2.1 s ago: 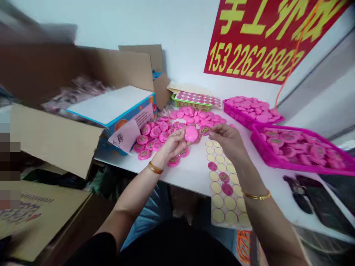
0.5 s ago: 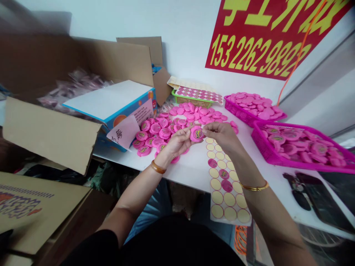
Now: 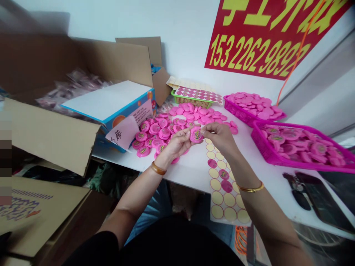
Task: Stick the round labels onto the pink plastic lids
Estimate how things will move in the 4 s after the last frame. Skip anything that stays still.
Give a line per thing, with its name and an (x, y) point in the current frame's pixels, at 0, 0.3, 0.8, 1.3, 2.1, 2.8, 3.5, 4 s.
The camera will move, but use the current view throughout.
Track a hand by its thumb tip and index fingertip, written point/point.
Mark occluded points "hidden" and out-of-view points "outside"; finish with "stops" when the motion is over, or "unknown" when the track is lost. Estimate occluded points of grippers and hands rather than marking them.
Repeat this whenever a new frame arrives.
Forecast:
pink round plastic lid: (196, 134) (195, 135) (196, 135) (197, 136) (197, 154) (211, 154) (209, 156) (207, 155)
round pink label with yellow logo: (197, 134) (197, 135) (197, 135) (198, 136) (198, 154) hidden hidden hidden
mostly used yellow sticker sheet: (225, 180) (225, 180) (225, 180) (225, 180) (225, 180) (223, 173) (214, 174) (216, 171)
round plain pink label: (212, 163) (212, 163) (212, 163) (212, 163) (212, 163) (221, 157) (218, 154) (217, 155)
round plain pink label: (226, 186) (226, 186) (226, 186) (226, 186) (226, 186) (230, 185) (220, 183) (219, 182)
left hand: (193, 134)/(198, 127) (193, 134)/(197, 127) (193, 135)/(198, 127) (195, 135)/(199, 128) (201, 148)/(203, 149) (224, 160)/(216, 161) (222, 146)/(209, 152) (218, 147)/(209, 151)
right hand: (199, 131)/(201, 132) (199, 132)/(201, 133) (202, 132)/(202, 134) (203, 133)/(203, 134) (224, 172)/(240, 163) (231, 158)/(226, 153) (225, 157)/(222, 155) (224, 157)/(222, 157)

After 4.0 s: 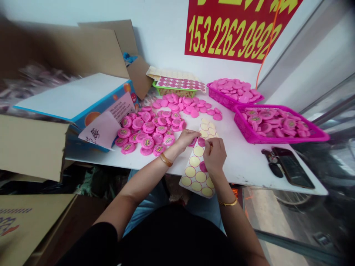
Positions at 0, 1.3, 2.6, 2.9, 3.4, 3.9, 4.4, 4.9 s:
pink round plastic lid: (192, 143) (173, 140) (182, 130) (182, 129) (182, 128) (183, 128) (184, 128) (187, 133)
round plain pink label: (201, 142) (187, 130) (189, 130) (187, 129) (185, 128) (185, 128) (185, 128) (188, 133)
left hand: (202, 134)/(194, 139) (184, 127)/(182, 131) (178, 129)/(185, 122) (179, 128)/(186, 122) (179, 127)/(186, 121) (181, 127)/(187, 122) (182, 127)/(188, 120) (185, 132)/(190, 129)
right hand: (208, 142)/(206, 143) (191, 130)/(192, 131) (192, 128)/(192, 128) (191, 127)/(190, 128) (188, 128)/(191, 129) (189, 128)/(191, 129) (191, 128)/(191, 129) (190, 128)/(198, 125)

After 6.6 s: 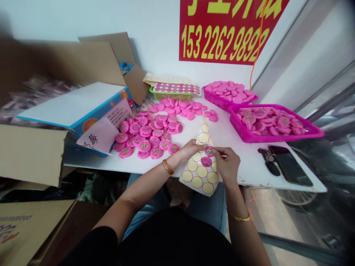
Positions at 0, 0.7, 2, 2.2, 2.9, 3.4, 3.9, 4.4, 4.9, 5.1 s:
mostly used yellow sticker sheet: (203, 157) (200, 147) (202, 157) (209, 165) (216, 143) (210, 148) (203, 152) (192, 159) stops
pink round plastic lid: hidden hidden (187, 157) (187, 156) hidden hidden hidden (178, 129) (168, 137) (171, 135)
round pink label with yellow logo: (210, 151) (200, 144) (203, 154) (209, 163) (215, 151) (210, 151) (205, 151) (201, 136) (190, 132) (190, 131)
round plain pink label: (206, 161) (199, 152) (201, 162) (206, 172) (212, 162) (206, 160) (201, 161) (193, 160) stops
left hand: (211, 146)/(208, 148) (178, 110)/(175, 107) (196, 151)/(192, 149) (197, 149)/(192, 152) (210, 162)/(213, 154) (205, 161)/(208, 156) (202, 141)/(198, 149) (184, 126)/(183, 128) (167, 130)/(177, 133) (167, 129)/(176, 126)
right hand: (215, 150)/(213, 148) (208, 146)/(208, 142) (210, 182)/(210, 163) (225, 185)/(217, 176) (222, 152)/(222, 145) (214, 147)/(212, 146) (209, 150)/(207, 149) (208, 136)/(208, 138) (196, 131)/(196, 132) (194, 134)/(196, 131)

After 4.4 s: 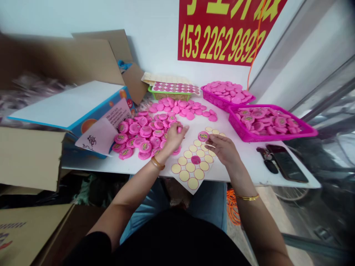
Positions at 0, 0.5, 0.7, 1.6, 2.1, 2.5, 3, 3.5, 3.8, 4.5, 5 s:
mostly used yellow sticker sheet: (195, 157) (195, 157) (195, 157) (195, 157) (195, 157) (195, 157) (195, 157) (195, 157) (195, 157) (199, 159) (214, 158)
pink round plastic lid: (179, 129) (170, 138) (172, 136) (175, 135) (177, 136) (177, 136) (177, 137) (178, 138) (179, 138) (183, 146) (188, 163)
round pink label with yellow logo: (203, 136) (192, 132) (192, 131) (191, 133) (181, 136) (180, 137) (179, 137) (179, 139) (180, 138) (184, 145) hidden
round plain pink label: (196, 160) (196, 160) (196, 160) (196, 160) (196, 160) (196, 160) (196, 160) (196, 160) (196, 160) (196, 160) (213, 157)
left hand: (186, 126)/(184, 128) (168, 131)/(178, 133) (169, 129)/(177, 126) (171, 135)/(177, 126) (173, 135)/(178, 126) (174, 135)/(180, 126) (173, 136)/(180, 127) (173, 138)/(180, 128) (175, 138)/(181, 129) (183, 140)/(187, 139) (204, 161)/(207, 161)
right hand: (210, 136)/(210, 138) (200, 131)/(199, 132) (197, 134)/(198, 132) (194, 132)/(195, 132) (183, 133)/(185, 120) (181, 133)/(186, 120) (182, 134)/(185, 120) (185, 135)/(185, 120) (185, 136)/(185, 121) (204, 178)/(198, 166) (221, 175)/(213, 167)

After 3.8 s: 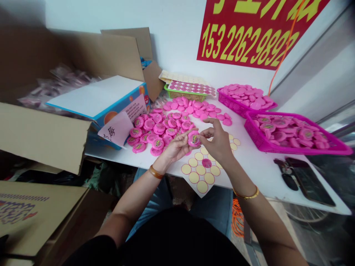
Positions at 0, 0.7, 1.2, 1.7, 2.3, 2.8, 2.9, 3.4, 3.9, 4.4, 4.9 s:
mostly used yellow sticker sheet: (207, 161) (210, 162) (229, 163) (221, 155) (213, 151) (213, 151) (212, 151) (214, 154) (210, 154) (203, 160) (203, 160)
pink round plastic lid: (194, 139) (196, 147) (201, 164) (208, 150) hidden hidden hidden hidden hidden hidden hidden
round pink label with yellow logo: (194, 139) (197, 146) hidden hidden hidden hidden hidden hidden hidden hidden hidden
round plain pink label: (206, 163) (206, 163) (227, 162) (226, 156) (223, 153) (221, 152) (221, 152) (222, 153) (220, 148) (203, 138) (200, 133)
left hand: (191, 138)/(197, 130) (197, 141)/(201, 141) (218, 165)/(221, 166) (219, 161)/(219, 154) (223, 141)/(211, 147) (218, 139)/(211, 146) (217, 139)/(211, 146) (218, 142)/(216, 145) (212, 141)/(200, 145) (203, 134)/(202, 133) (197, 130)/(195, 132)
right hand: (201, 137)/(203, 122) (214, 182)/(209, 169) (234, 182)/(227, 173) (231, 159)/(230, 150) (228, 151)/(225, 148) (224, 150)/(225, 147) (223, 150)/(223, 148) (226, 152)/(226, 147) (229, 147)/(227, 148) (210, 137)/(208, 137) (207, 134)/(206, 133)

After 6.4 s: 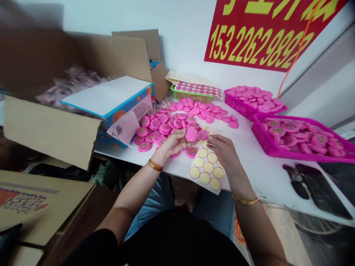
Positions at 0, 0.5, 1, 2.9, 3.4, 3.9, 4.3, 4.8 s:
mostly used yellow sticker sheet: (207, 164) (207, 164) (207, 164) (222, 154) (207, 101) (200, 75) stops
full sheet of pink round labels: (199, 89) (199, 89) (199, 89) (199, 89) (199, 89) (198, 88) (200, 88) (227, 122)
left hand: (187, 131)/(188, 131) (189, 132)/(191, 132) (192, 133)/(198, 128) unknown
right hand: (208, 137)/(209, 138) (202, 138)/(202, 138) (200, 138)/(201, 138) (230, 137)/(233, 123) (238, 137)/(239, 133) (234, 141)/(237, 133) (234, 141)/(235, 135) (255, 129)/(244, 131)

